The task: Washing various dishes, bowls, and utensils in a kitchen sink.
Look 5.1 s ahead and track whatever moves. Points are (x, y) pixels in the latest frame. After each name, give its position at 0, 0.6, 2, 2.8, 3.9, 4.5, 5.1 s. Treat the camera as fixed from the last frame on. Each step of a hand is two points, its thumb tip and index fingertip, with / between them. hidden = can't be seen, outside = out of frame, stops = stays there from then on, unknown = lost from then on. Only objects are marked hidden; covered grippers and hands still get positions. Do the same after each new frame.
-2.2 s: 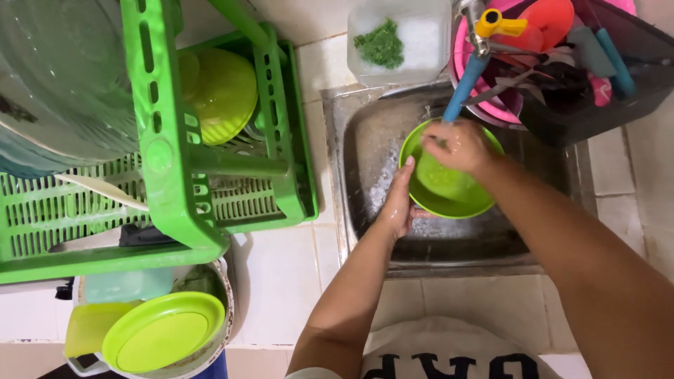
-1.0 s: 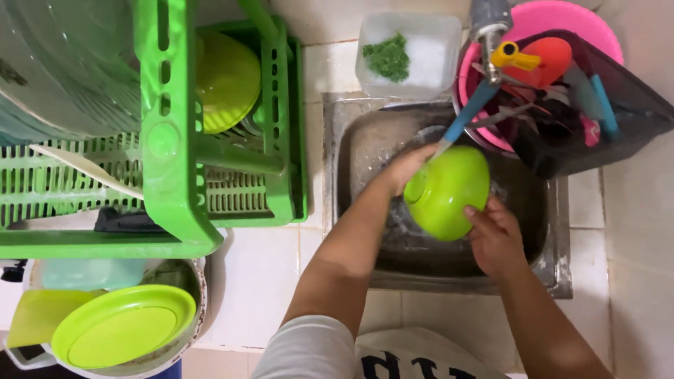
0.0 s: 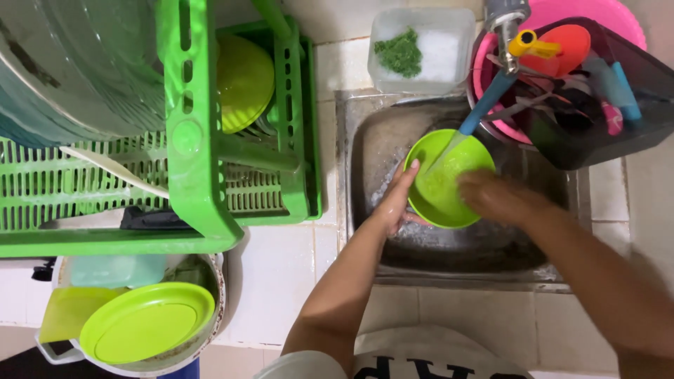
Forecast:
lime green bowl: (449, 178) (444, 166) (443, 170) (457, 177) (448, 180) (438, 202) (277, 74)
left hand: (416, 161)/(413, 153) (421, 166)/(404, 146) (419, 158)/(412, 149) (435, 131)/(456, 150) (407, 166)/(429, 181) (379, 195)/(378, 184) (386, 216)/(369, 197)
right hand: (465, 198)/(458, 192) (428, 170)/(430, 174) (431, 198)/(434, 187) (474, 192)/(472, 174) (428, 185)/(423, 158) (463, 187)/(454, 165) (319, 61)/(318, 34)

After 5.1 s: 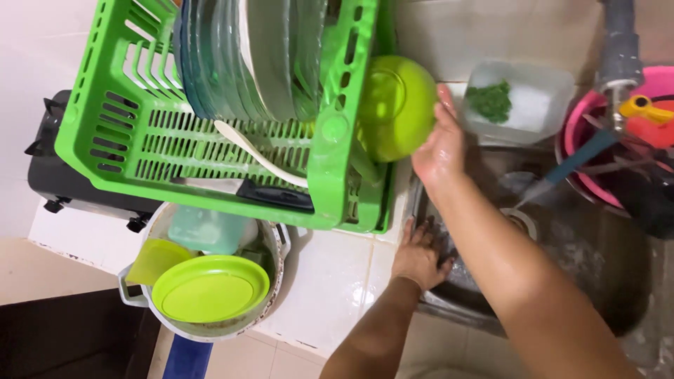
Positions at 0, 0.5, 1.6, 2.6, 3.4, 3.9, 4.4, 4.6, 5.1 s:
lime green bowl: (396, 107) hidden (364, 110) stops
dark plastic utensil container: (645, 179) hidden outside (646, 332) (552, 269) stops
round red-orange lid: (655, 124) (655, 124) (655, 124) (655, 124) (500, 227) (497, 219) (502, 217) (509, 205) (519, 209)
left hand: (451, 262)/(435, 240) (448, 265)/(432, 240) (458, 277)/(445, 257) (452, 267)/(443, 254) (449, 264)/(447, 249) (452, 264)/(461, 245) (493, 214)/(494, 202) (490, 194)/(513, 207) (501, 204)/(517, 199)
right hand: (437, 104)/(439, 83) (385, 70)/(374, 69) outside outside (511, 217)/(505, 209) (501, 221)/(505, 213) (505, 207)/(506, 206) (502, 238)/(498, 217) (516, 202)/(526, 192)

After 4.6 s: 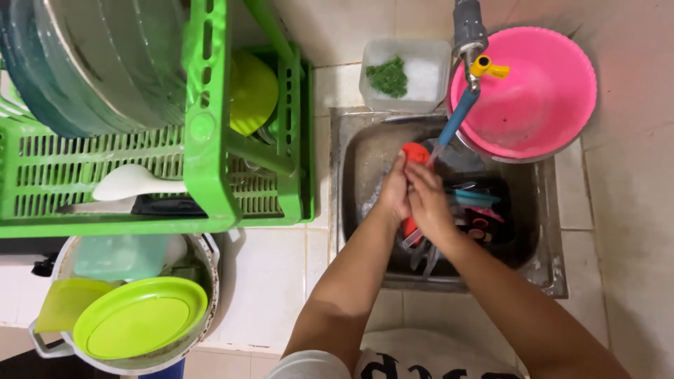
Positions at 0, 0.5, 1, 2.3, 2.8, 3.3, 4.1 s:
round red-orange lid: (416, 158) (426, 158) (434, 158) (421, 162) (425, 167) (418, 173) (242, 200)
left hand: (402, 152)/(425, 160) (412, 159)/(426, 152) (414, 145)/(436, 150) (408, 156)/(416, 152) (422, 158)/(432, 156) (407, 156)/(421, 160) (418, 243)/(416, 228)
right hand: (415, 189)/(409, 171) (422, 154)/(429, 143) (427, 182)/(423, 172) (429, 158)/(428, 145) (442, 185)/(431, 179) (421, 194)/(412, 175) (249, 201)/(228, 168)

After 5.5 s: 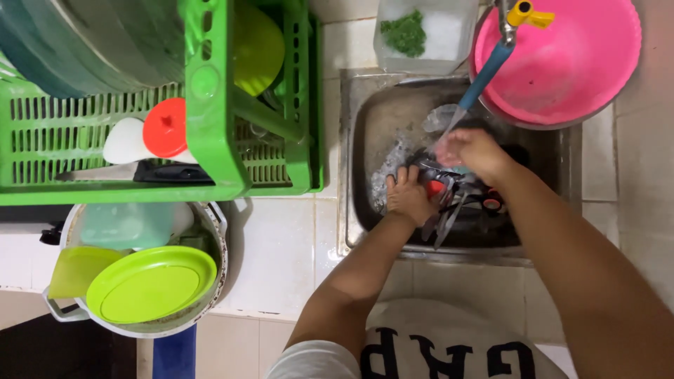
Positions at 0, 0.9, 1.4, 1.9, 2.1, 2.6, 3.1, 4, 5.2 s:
knife with grey-teal handle: (451, 166) (414, 140) (422, 144) (428, 154) (431, 156) (434, 154) (414, 134) hidden (159, 181)
left hand: (440, 196)/(421, 187) (404, 179)/(407, 170) (409, 148)/(417, 143) (427, 141)/(432, 144) (429, 142)/(434, 143) (418, 133)/(429, 142) (407, 148)/(419, 151) (418, 147)/(426, 150) (422, 209)/(425, 198)
right hand: (446, 143)/(440, 147) (413, 143)/(414, 149) (421, 150)/(417, 139) (434, 170)/(434, 147) (443, 176)/(443, 155) (445, 165)/(447, 151) (423, 141)/(419, 136) (507, 193)/(498, 174) (418, 187)/(410, 175)

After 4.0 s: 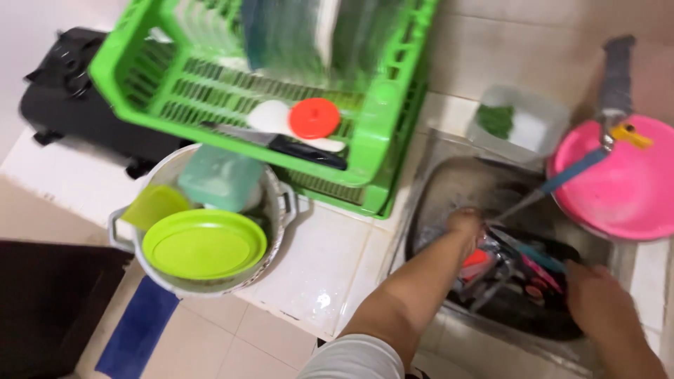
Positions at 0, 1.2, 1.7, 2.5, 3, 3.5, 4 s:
knife with bright blue handle: (535, 256) (535, 256) (522, 263) (494, 206) (507, 237) (515, 242) (490, 204)
left hand: (482, 215)/(488, 220) (471, 268)/(476, 260) (474, 259)/(482, 258) (473, 222)/(478, 222) (497, 216)/(497, 223) (480, 209)/(486, 213) (469, 218)/(475, 220)
right hand: (565, 277)/(560, 258) (484, 239)/(482, 227) (532, 283)/(536, 262) (501, 204)/(487, 214) (516, 251)/(518, 229) (520, 258)/(524, 238) (498, 201)/(489, 206)

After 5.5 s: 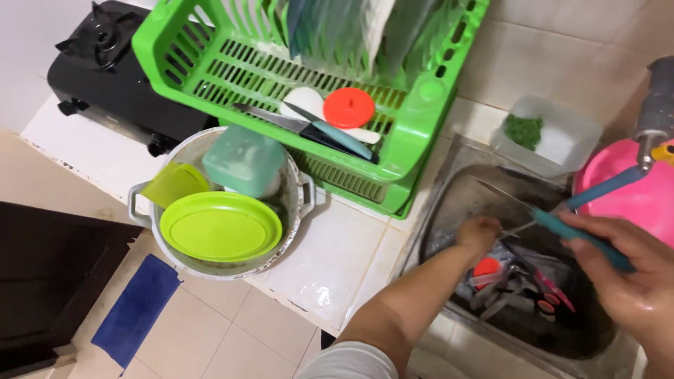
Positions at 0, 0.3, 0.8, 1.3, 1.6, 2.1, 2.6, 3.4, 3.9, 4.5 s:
knife with bright blue handle: (543, 218) (373, 132) (349, 108) stops
knife with pink handle: (548, 285) (548, 285) (548, 285) (547, 276) (547, 271) (524, 212) (524, 223) (542, 257) (519, 219) (530, 239)
left hand: (500, 228)/(499, 223) (496, 227)/(496, 222) (487, 247)/(488, 241) (486, 250)/(490, 250) (486, 242)/(491, 240) (488, 235)/(491, 234) (508, 218)/(514, 221) (518, 227)/(516, 229) (473, 213)/(481, 216) (518, 229)/(522, 232)
right hand: (577, 240)/(571, 218) (406, 168)/(386, 140) (410, 211)/(389, 194) (548, 283)/(549, 272) (552, 284)/(553, 274) (525, 204)/(511, 214) (515, 243)/(520, 212) (549, 275)/(552, 253) (520, 221)/(512, 220) (533, 257)/(535, 231)

